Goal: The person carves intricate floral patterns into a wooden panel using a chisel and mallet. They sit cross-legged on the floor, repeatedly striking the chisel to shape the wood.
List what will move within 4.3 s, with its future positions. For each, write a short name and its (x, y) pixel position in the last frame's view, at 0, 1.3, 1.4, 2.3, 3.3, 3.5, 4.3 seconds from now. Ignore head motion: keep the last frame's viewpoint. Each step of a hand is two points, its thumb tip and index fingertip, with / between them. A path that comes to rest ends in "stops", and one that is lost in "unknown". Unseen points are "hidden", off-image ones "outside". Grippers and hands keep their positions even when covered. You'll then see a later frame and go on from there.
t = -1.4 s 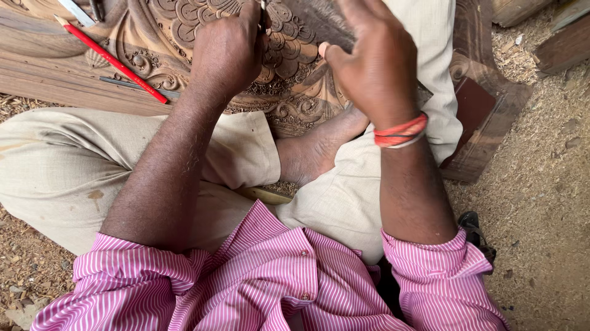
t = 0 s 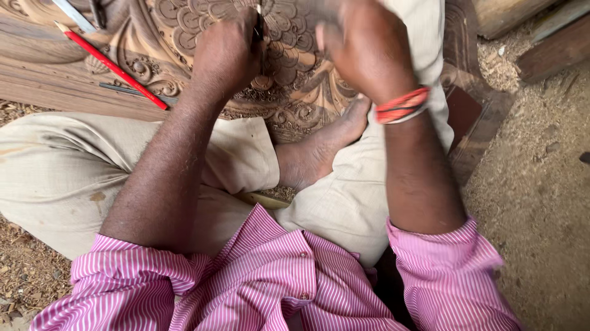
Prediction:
thin metal carving chisel: (259, 25) (276, 43) (274, 53) (160, 85) (169, 119) (309, 62) (262, 61)
dark wooden mallet bar: (323, 17) (334, 33) (362, 64) (366, 135) (511, 311) (575, 295) (419, 116)
left hand: (261, 39)/(250, 28) (273, 61)/(266, 44) (273, 68)/(267, 52) (175, 84)/(165, 73) (213, 144)/(200, 101) (337, 85)/(319, 64) (267, 71)/(259, 65)
right hand: (319, 26)/outside (344, 88)/(360, 24) (354, 99)/(361, 51) (357, 161)/(354, 126) outside/(482, 277) (589, 330)/(567, 244) (412, 126)/(404, 123)

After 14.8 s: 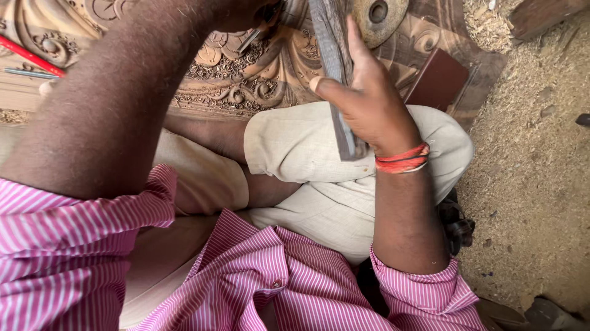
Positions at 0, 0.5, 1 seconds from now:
dark wooden mallet bar: (336, 64) (348, 66) (362, 62)
right hand: (312, 75)/outside (324, 83)/(375, 19) (348, 69)/(377, 1)

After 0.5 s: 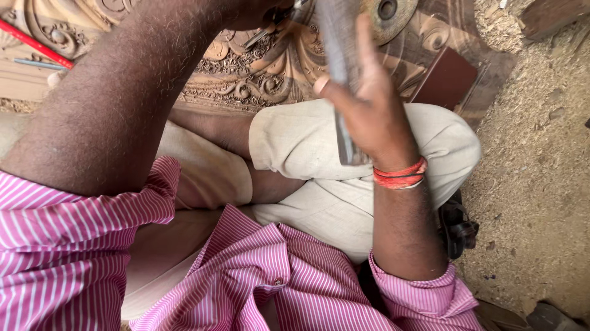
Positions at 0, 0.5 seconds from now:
dark wooden mallet bar: (342, 64) (356, 60)
right hand: (319, 82)/(368, 17) (341, 66)/outside

